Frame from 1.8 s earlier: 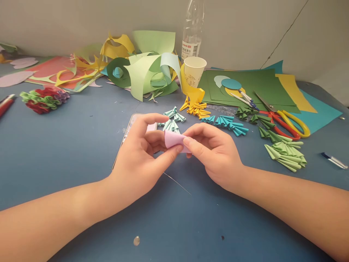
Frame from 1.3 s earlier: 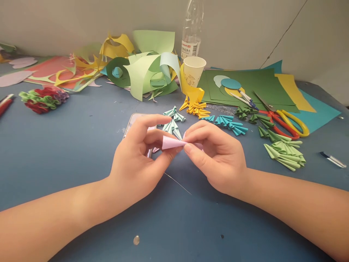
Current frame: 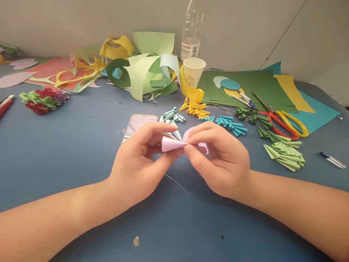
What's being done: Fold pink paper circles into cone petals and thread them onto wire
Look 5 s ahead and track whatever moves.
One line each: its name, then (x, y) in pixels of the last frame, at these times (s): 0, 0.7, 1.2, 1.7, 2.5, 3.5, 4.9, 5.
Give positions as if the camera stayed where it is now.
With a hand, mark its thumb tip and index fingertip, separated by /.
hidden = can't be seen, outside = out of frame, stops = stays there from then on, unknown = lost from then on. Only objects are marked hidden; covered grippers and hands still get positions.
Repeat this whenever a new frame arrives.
pink paper circle: (181, 145) (176, 143) (183, 136) (183, 136) (180, 136) (185, 135) (183, 147) (181, 148)
left hand: (183, 150)/(176, 133) (179, 146)/(170, 126) (182, 142)/(178, 133) (181, 145)/(178, 133) (185, 149)/(182, 133) (182, 148)/(180, 133) (181, 157)/(190, 164) (180, 158)/(194, 162)
right hand: (188, 150)/(188, 153) (179, 152)/(182, 157) (179, 147)/(180, 153) (180, 147)/(180, 152) (181, 146)/(183, 151) (185, 144)/(179, 140) (185, 159)/(189, 152) (185, 161)/(187, 142)

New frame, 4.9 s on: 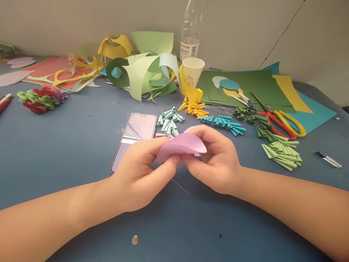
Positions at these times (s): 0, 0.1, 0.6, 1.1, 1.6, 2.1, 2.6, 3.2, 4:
pink paper circle: (181, 146) (180, 147) (180, 150) (180, 153) (181, 152) (178, 151) (177, 150) (177, 156) (173, 153)
left hand: (180, 156)/(188, 163) (178, 157)/(192, 161) (178, 160)/(196, 166) (176, 162)/(189, 167) (176, 164)/(194, 162) (175, 160)/(180, 169) (177, 162)/(182, 169) (179, 164)/(194, 168) (175, 161)/(177, 171)
right hand: (183, 158)/(187, 151) (183, 160)/(185, 141) (183, 162)/(185, 140) (184, 168)/(178, 139) (184, 167)/(178, 141) (184, 165)/(180, 141) (187, 161)/(184, 140) (185, 168)/(179, 154) (184, 161)/(183, 150)

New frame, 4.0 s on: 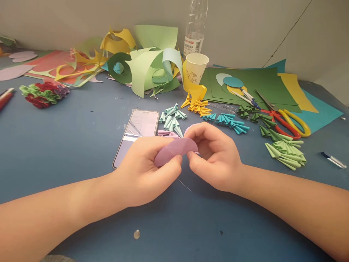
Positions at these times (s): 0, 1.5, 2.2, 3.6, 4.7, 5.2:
pink paper circle: (176, 149) (176, 149) (175, 151) (172, 147) (183, 150) (189, 140)
left hand: (179, 158)/(180, 168) (181, 152)/(177, 166) (179, 153)/(167, 167) (174, 132)/(175, 161) (184, 139)/(184, 163) (187, 141)/(184, 157)
right hand: (187, 158)/(187, 147) (187, 156)/(187, 153) (184, 157)/(185, 154) (183, 142)/(188, 142) (188, 135)/(190, 143) (182, 140)/(186, 135)

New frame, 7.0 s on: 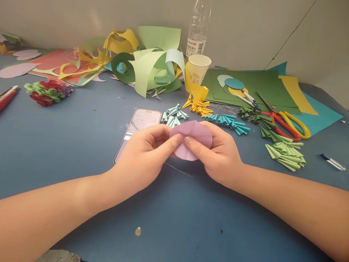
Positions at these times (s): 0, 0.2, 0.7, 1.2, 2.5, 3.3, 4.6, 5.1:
pink paper circle: (190, 140) (189, 139) (186, 134) (186, 135) (175, 151) (174, 141) (174, 142) (179, 146)
smartphone: (138, 137) (138, 137) (138, 137) (138, 137) (138, 137) (139, 140) (140, 125) (132, 124)
left hand: (188, 137)/(183, 145) (186, 134)/(181, 140) (178, 128)/(178, 131) (179, 127)/(171, 120) (174, 135)/(173, 153) (133, 126)/(117, 127) (158, 128)/(134, 114) (182, 130)/(181, 126)
right hand: (186, 139)/(182, 135) (187, 138)/(186, 134) (192, 130)/(190, 126) (192, 131)/(193, 117) (193, 155)/(181, 145) (188, 142)/(184, 146) (187, 142)/(183, 148) (180, 154)/(187, 158)

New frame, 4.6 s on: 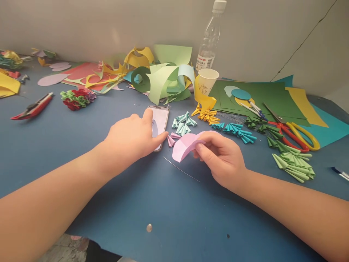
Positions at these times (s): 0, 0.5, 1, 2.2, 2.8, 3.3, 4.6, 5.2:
pink paper circle: (187, 146) (191, 149) (188, 152) (193, 149) (188, 149) (195, 142) (191, 138) (194, 143)
left hand: (171, 132)/(148, 119) (195, 135)/(192, 132) (164, 128)/(148, 120) (201, 153)/(193, 157) (194, 140)/(185, 133) (197, 146)/(194, 144) (195, 146)/(194, 144) (195, 147)/(192, 137)
right hand: (198, 146)/(194, 151) (192, 156)/(198, 159) (191, 157)/(202, 165) (194, 156)/(199, 152) (193, 152)/(194, 147) (194, 150)/(197, 141) (195, 145)/(200, 136) (195, 144)/(195, 145)

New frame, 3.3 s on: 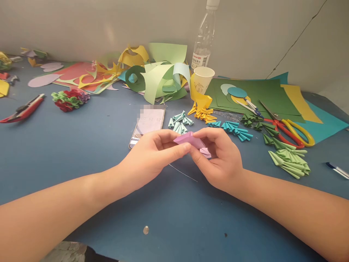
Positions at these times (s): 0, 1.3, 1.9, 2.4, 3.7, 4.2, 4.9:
pink paper circle: (190, 142) (187, 138) (190, 143) (191, 146) (186, 138) (189, 136) (193, 150)
left hand: (192, 146)/(190, 144) (191, 146)/(189, 144) (191, 147)/(188, 136) (193, 150)/(191, 143) (185, 133)/(175, 140) (191, 146)/(192, 138) (192, 152)/(193, 156)
right hand: (190, 151)/(193, 141) (190, 145)/(196, 136) (191, 144)/(191, 145) (190, 145)/(200, 144) (188, 145)/(196, 158) (198, 134)/(197, 136) (193, 142)/(190, 136)

